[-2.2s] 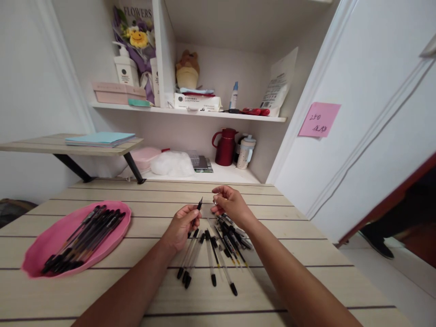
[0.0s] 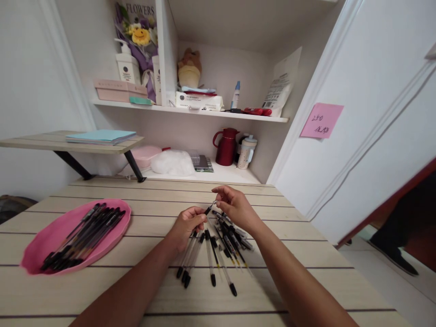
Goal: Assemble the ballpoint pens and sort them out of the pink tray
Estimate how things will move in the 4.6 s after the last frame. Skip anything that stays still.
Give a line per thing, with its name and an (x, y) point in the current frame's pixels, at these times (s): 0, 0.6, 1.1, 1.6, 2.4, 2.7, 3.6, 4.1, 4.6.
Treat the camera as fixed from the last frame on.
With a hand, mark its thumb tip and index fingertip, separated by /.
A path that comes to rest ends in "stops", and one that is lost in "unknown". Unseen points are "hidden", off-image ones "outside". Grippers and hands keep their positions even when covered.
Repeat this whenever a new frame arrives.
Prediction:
right hand: (218, 205)/(212, 193) (211, 210)/(209, 206) (209, 212)/(208, 205) (209, 209)/(208, 206) (207, 209)/(210, 208) (207, 208)/(209, 207) (206, 206)/(205, 203) (207, 205)/(205, 202) (206, 206)/(207, 206)

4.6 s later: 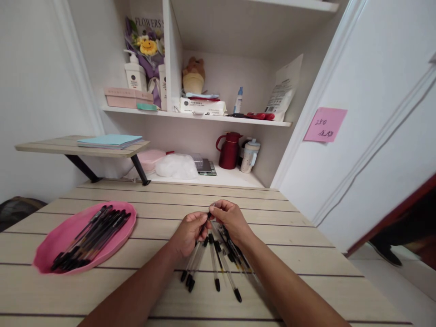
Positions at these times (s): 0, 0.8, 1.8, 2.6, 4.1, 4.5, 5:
clear pen with black grip: (204, 225) (200, 219) (200, 218) (205, 221) (102, 217) hidden hidden
clear pen cap with black clip: hidden hidden (218, 220) (217, 204) (115, 205) hidden hidden
left hand: (208, 216)/(211, 221) (205, 215)/(209, 213) (204, 213)/(209, 208) (210, 220)/(214, 220) (99, 224)/(100, 228) (157, 227)/(159, 227) (192, 245)/(195, 241)
right hand: (211, 209)/(212, 209) (229, 199)/(228, 199) (220, 223)/(222, 221) (216, 205)/(217, 202) (231, 193)/(230, 197) (228, 195)/(229, 198) (242, 215)/(243, 219)

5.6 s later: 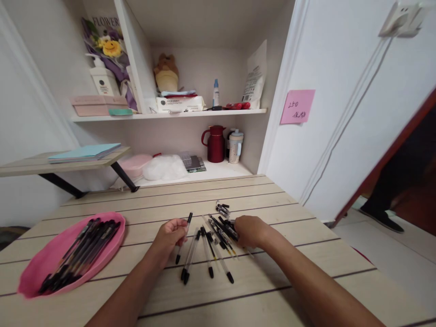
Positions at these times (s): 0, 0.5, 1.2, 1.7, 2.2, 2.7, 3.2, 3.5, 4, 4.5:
clear pen with black grip: (184, 237) (187, 239) (194, 239) (195, 240) (195, 239) (195, 237) (184, 222) (179, 219) (182, 223) (186, 229)
black ink refill: hidden hidden (231, 198) (228, 200) (226, 203) (208, 220) hidden hidden hidden hidden
left hand: (189, 229)/(188, 226) (192, 232)/(190, 228) (203, 242)/(201, 235) (202, 242)/(201, 235) (203, 240)/(202, 232) (202, 239)/(201, 231) (188, 222)/(185, 217) (183, 219)/(180, 212) (187, 222)/(188, 214) (193, 228)/(197, 219)
right hand: (243, 244)/(240, 239) (238, 248)/(240, 247) (221, 206)/(224, 203) (219, 210)/(221, 207) (214, 218)/(217, 214) (219, 208)/(218, 208) (216, 221)/(216, 224) (221, 236)/(216, 237) (219, 234)/(219, 237) (199, 221)/(202, 217)

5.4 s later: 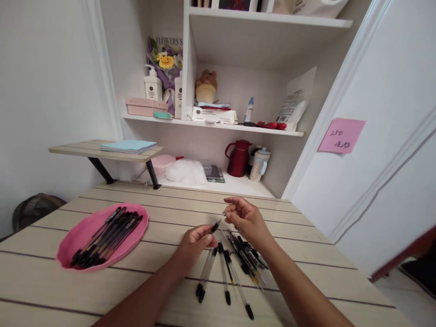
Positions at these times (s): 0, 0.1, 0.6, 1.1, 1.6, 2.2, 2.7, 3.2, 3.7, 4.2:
clear pen with black grip: (208, 235) (207, 236) (208, 237) (207, 236) (207, 237) (206, 236) (206, 236) (207, 236) (207, 232) (199, 229)
small silver pen tip: (224, 216) (224, 217) (222, 224) (222, 221) (221, 223) (220, 222) (219, 220) (219, 218) (218, 216) (207, 206)
left hand: (214, 237)/(218, 230) (215, 238)/(218, 230) (215, 238)/(219, 231) (213, 238)/(217, 235) (215, 239)/(217, 233) (215, 238)/(216, 232) (213, 238)/(214, 232) (213, 239)/(214, 232) (212, 234)/(211, 230) (204, 226)/(207, 219)
right hand: (226, 215)/(224, 202) (227, 217)/(224, 202) (226, 226)/(217, 209) (223, 224)/(219, 218) (220, 227)/(219, 224) (219, 226)/(219, 222) (218, 227)/(220, 224) (220, 224)/(219, 222) (230, 224)/(229, 223) (245, 260)/(251, 261)

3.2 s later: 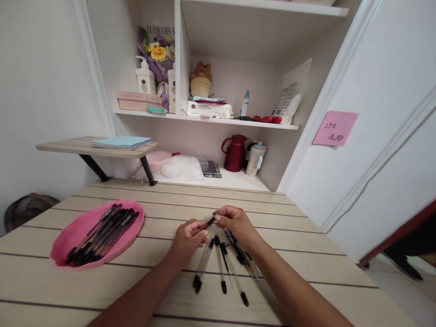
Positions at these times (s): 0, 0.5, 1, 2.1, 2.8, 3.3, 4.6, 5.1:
clear pen with black grip: (203, 230) (203, 227) (196, 224) (213, 219) (210, 222) (205, 215) hidden hidden
small silver pen tip: (215, 212) (214, 210) (203, 201) hidden hidden hidden hidden hidden
clear pen cap with black clip: hidden hidden hidden (231, 194) (219, 208) (214, 204) hidden hidden
left hand: (209, 232)/(210, 226) (208, 228)/(207, 225) (200, 220)/(203, 214) (216, 223)/(217, 218) (215, 224)/(216, 221) (208, 218)/(212, 214) (177, 234)/(182, 227) (206, 240)/(204, 242)
right hand: (216, 218)/(215, 216) (226, 218)/(225, 216) (241, 252)/(246, 252) (234, 193)/(233, 194) (219, 207)/(222, 208) (224, 203)/(222, 203) (232, 202)/(232, 205) (243, 227)/(245, 232)

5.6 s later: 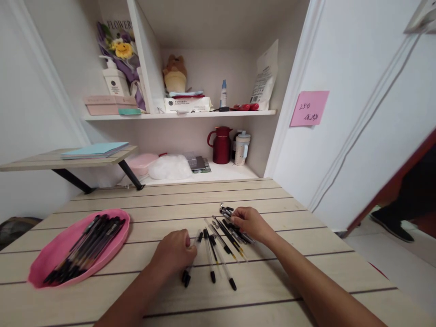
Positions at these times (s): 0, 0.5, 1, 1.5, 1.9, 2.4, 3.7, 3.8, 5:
clear pen barrel with black end: (190, 256) (186, 244) (192, 240) (202, 241) (203, 242) (204, 241) (205, 235) (205, 235) (200, 236)
black ink refill: hidden hidden hidden (234, 210) (235, 208) (240, 204) (240, 205) (241, 204) (211, 221)
left hand: (190, 247)/(187, 249) (184, 243)/(185, 245) (192, 239)/(193, 241) (202, 244)/(202, 246) (203, 246)/(203, 247) (203, 245)/(203, 246) (203, 241)/(203, 241) (204, 239)/(205, 240) (204, 235)/(203, 235)
right hand: (233, 220)/(235, 225) (231, 231)/(233, 234) (230, 237)/(231, 238) (237, 204)/(235, 202) (236, 204)/(235, 203) (240, 203)/(238, 202) (239, 203)/(240, 204) (240, 202)/(240, 204) (234, 207)/(234, 211)

